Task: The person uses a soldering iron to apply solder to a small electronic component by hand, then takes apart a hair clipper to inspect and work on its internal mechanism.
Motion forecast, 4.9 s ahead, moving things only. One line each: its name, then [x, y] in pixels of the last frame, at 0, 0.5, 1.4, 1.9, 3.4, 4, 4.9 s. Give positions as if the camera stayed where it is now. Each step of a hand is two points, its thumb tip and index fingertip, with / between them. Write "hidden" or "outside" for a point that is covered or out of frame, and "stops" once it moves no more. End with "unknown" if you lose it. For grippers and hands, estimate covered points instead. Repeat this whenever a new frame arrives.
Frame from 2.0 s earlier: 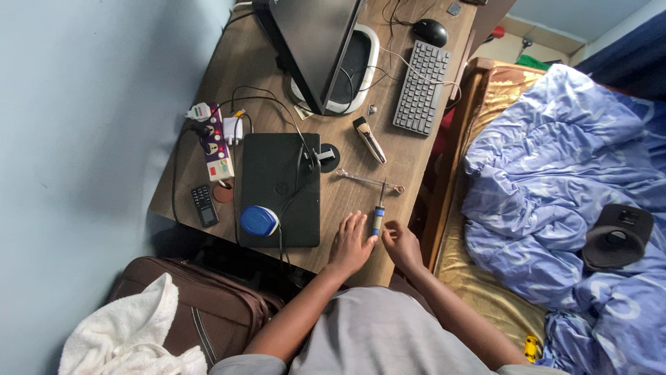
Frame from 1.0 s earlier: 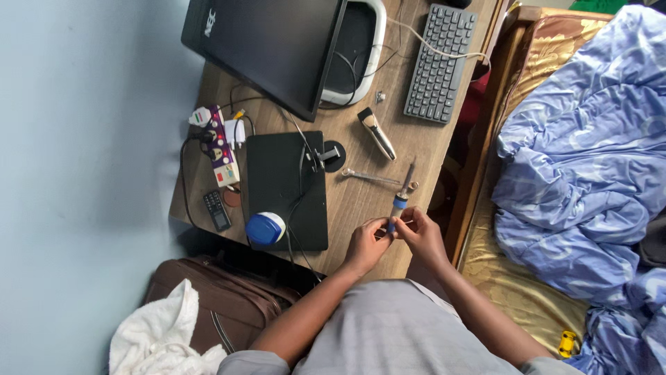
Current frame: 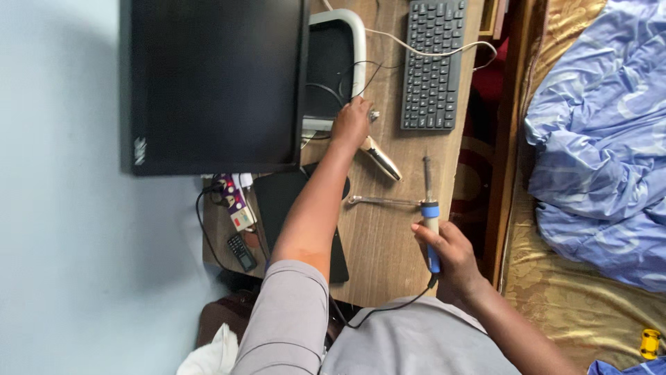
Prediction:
blue-handled soldering iron: [430, 211] [428, 195] [443, 198] [389, 284] outside outside outside
small metal clipper blade piece with white plastic tab: [374, 115] [375, 111] [367, 151] [373, 320] outside outside outside
left hand: [368, 110]/[370, 104] [369, 110]/[374, 109] [366, 156]/[361, 142] [387, 307]/[380, 295] [346, 353]/[335, 347] [342, 360]/[335, 357] [341, 360]/[334, 359]
right hand: [423, 245]/[413, 225] [420, 239]/[412, 216] [430, 215]/[421, 210] [403, 301]/[407, 274] outside outside outside

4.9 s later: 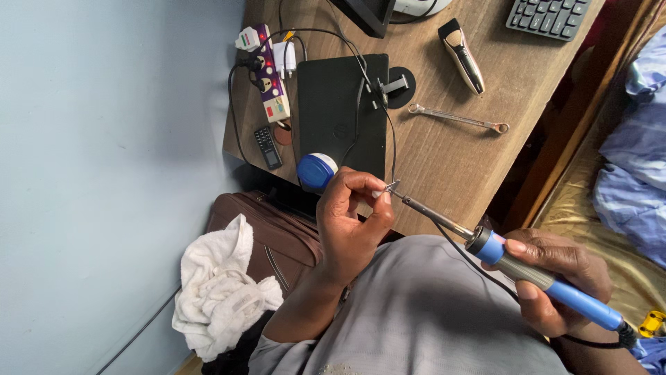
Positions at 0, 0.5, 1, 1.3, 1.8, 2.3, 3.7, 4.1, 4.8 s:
blue-handled soldering iron: [491, 248] [492, 249] [497, 249] [495, 251] [491, 252] [496, 250] [516, 257] [523, 257] [509, 250]
small metal clipper blade piece with white plastic tab: [388, 187] [389, 189] [392, 191] [392, 191] [391, 190] [393, 192] [389, 192] [382, 181] [396, 172]
left hand: [386, 194]/[382, 188] [387, 199]/[382, 190] [389, 200]/[385, 190] [389, 200]/[385, 191] [388, 198]/[382, 191] [389, 201]/[385, 193] [385, 200]/[381, 191] [377, 187]/[374, 176] [388, 180]/[387, 167]
right hand: [526, 274]/[524, 238] [530, 247]/[508, 235] [529, 242]/[502, 259] [528, 272]/[522, 238] [521, 277]/[518, 242] [530, 270]/[524, 236] [558, 280]/[551, 247] [551, 288]/[544, 254] [533, 282]/[526, 263]

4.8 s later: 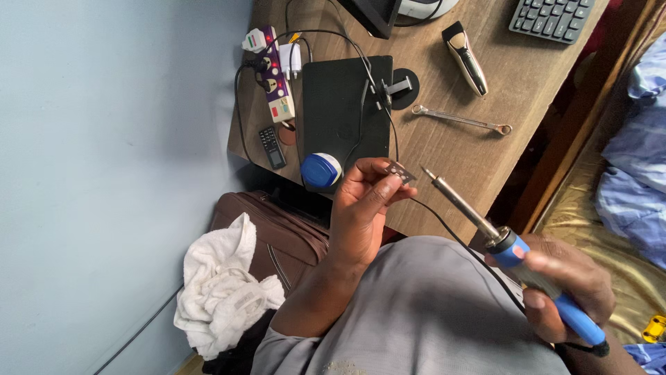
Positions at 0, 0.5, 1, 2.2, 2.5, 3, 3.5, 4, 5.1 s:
blue-handled soldering iron: [510, 251] [493, 260] [490, 255] [488, 251] [488, 253] [489, 253] [490, 254] [510, 164] [551, 221]
small metal clipper blade piece with white plastic tab: [400, 173] [401, 170] [400, 168] [400, 173] [399, 174] [399, 174] [399, 175] [424, 184] [416, 194]
left hand: [391, 180]/[390, 168] [391, 175]/[393, 163] [393, 177]/[392, 164] [398, 186]/[388, 174] [396, 187]/[389, 175] [396, 187]/[389, 173] [396, 187]/[389, 173] [416, 194]/[409, 178] [413, 200]/[409, 193]
right hand: [534, 283]/[527, 265] [506, 284]/[514, 257] [498, 277]/[504, 253] [501, 275]/[503, 253] [501, 274]/[503, 253] [502, 274]/[504, 253] [502, 276]/[506, 256] [490, 213]/[512, 184] [574, 264]/[579, 226]

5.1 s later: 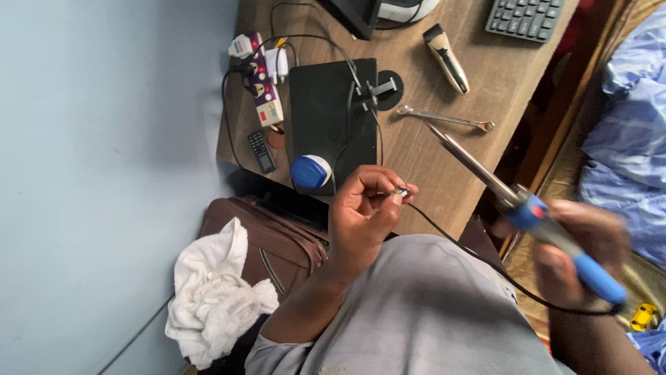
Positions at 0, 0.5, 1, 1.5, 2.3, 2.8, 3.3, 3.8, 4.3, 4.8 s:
blue-handled soldering iron: [529, 213] [508, 248] [500, 246] [500, 248] [503, 250] [528, 259] [546, 236] [501, 249] stops
small metal clipper blade piece with white plastic tab: [400, 193] [396, 188] [398, 191] [399, 190] [399, 195] [394, 186] [396, 182] [399, 175] [406, 177] [405, 178]
left hand: [398, 199]/[393, 191] [392, 196]/[388, 190] [393, 200]/[390, 193] [395, 199]/[390, 192] [397, 201]/[393, 194] [390, 193]/[385, 186] [390, 188]/[388, 182] [391, 183]/[390, 178] [400, 190]/[395, 182] [400, 191]/[394, 188]
right hand: [552, 253]/[555, 216] [533, 270]/[541, 243] [521, 268]/[525, 241] [519, 270]/[526, 243] [523, 270]/[526, 239] [547, 279]/[554, 253] [570, 279]/[576, 246] [521, 273]/[520, 255] [516, 271]/[516, 252] [512, 267]/[513, 249]

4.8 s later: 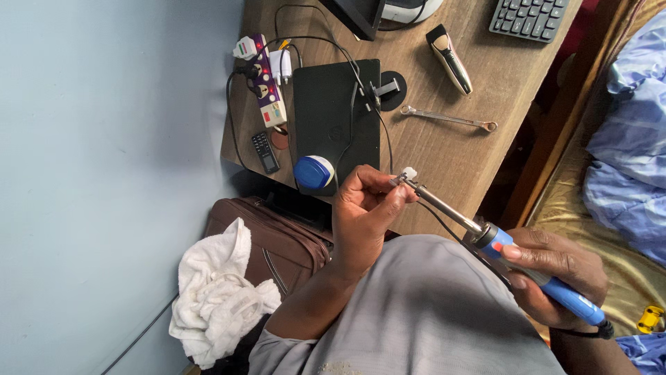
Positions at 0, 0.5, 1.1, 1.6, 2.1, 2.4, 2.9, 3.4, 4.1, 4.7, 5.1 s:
blue-handled soldering iron: [497, 244] [498, 241] [493, 247] [505, 256] [492, 175] [470, 164] [462, 176] [469, 199] [525, 234] [516, 256] [512, 252]
small metal clipper blade piece with white plastic tab: [405, 176] [408, 175] [407, 176] [401, 177] [419, 191] [434, 202] [439, 215] [434, 212] [426, 207] [418, 197] [417, 198]
left hand: [400, 189]/[394, 186] [398, 189]/[396, 185] [396, 190]/[392, 186] [395, 187]/[391, 179] [413, 201]/[408, 192] [427, 214]/[423, 204] [431, 225]/[427, 215] [440, 233]/[434, 223] [413, 211]/[411, 205] [405, 204]/[403, 198] [403, 203]/[402, 200]
right hand: [512, 266]/[514, 247] [507, 266]/[513, 245] [497, 271]/[503, 247] [519, 282]/[523, 266] [476, 220]/[498, 186] [457, 214]/[475, 178] [454, 224]/[469, 190] [451, 229]/[473, 217] [523, 278]/[526, 253] [541, 288]/[524, 274] [538, 279]/[522, 270]

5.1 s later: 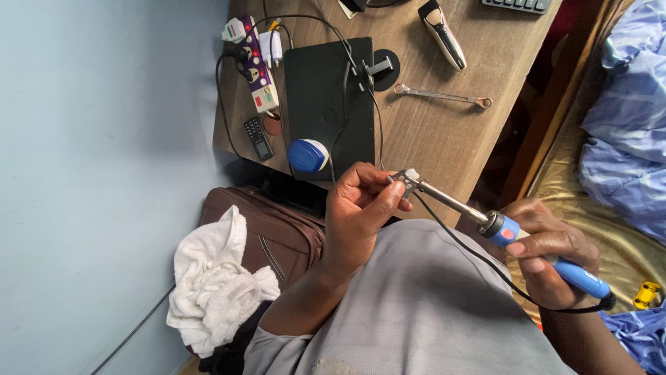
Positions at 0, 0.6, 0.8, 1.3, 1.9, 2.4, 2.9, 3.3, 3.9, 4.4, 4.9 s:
blue-handled soldering iron: [505, 231] [504, 231] [504, 233] [519, 234] [512, 236] [506, 237] [511, 237] [513, 242] [507, 241] [504, 241] [502, 242]
right hand: [531, 257]/[515, 248] [530, 257]/[514, 248] [528, 259]/[511, 250] [549, 261]/[530, 250] [539, 264]/[522, 252] [532, 262]/[515, 253] [541, 266]/[522, 254] [542, 268]/[526, 257] [534, 267]/[517, 257] [528, 266]/[511, 256] [522, 267]/[506, 255]

